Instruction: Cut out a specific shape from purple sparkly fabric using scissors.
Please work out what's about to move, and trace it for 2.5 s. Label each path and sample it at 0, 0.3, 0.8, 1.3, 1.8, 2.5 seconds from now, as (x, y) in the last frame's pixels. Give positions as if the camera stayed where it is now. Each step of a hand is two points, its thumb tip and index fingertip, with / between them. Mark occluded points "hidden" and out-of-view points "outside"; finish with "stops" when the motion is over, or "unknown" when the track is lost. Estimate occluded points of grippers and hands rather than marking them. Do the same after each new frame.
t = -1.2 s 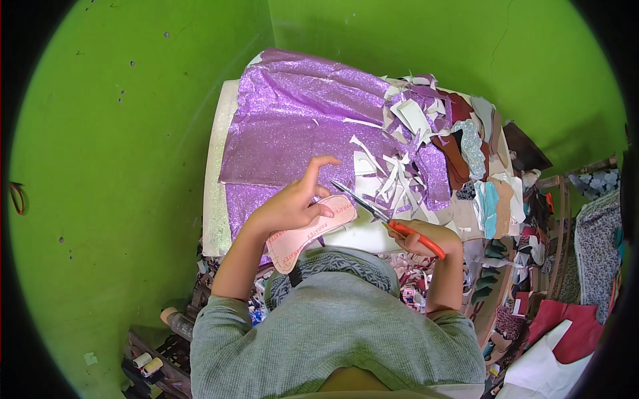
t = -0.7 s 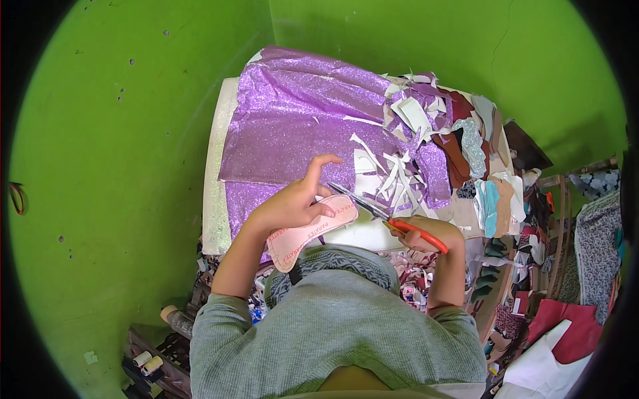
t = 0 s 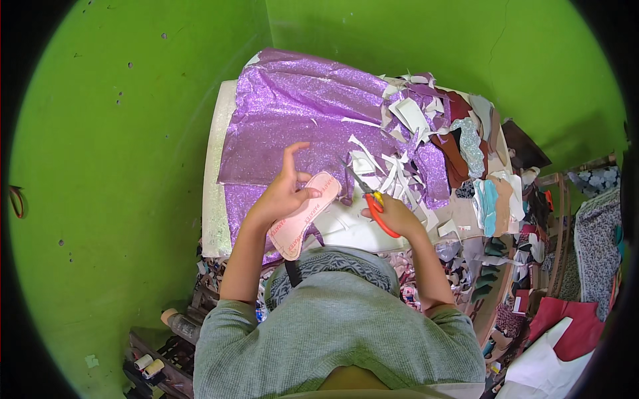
scissors with orange and yellow handles: (370, 196) (356, 192) stops
pink pattern template with purple fabric cutout: (304, 214) (308, 199) (318, 190) (314, 181) (329, 184) (314, 177)
left hand: (317, 193)/(307, 151) (311, 178)/(307, 161) (308, 170)/(299, 155) (297, 170)/(279, 154) (293, 176)/(303, 164) (289, 160)/(295, 148)
right hand: (362, 213)/(378, 202) (351, 211)/(371, 197) (351, 193)/(356, 190) (354, 190)/(356, 182) (365, 169)/(362, 163) (350, 186)/(353, 178)

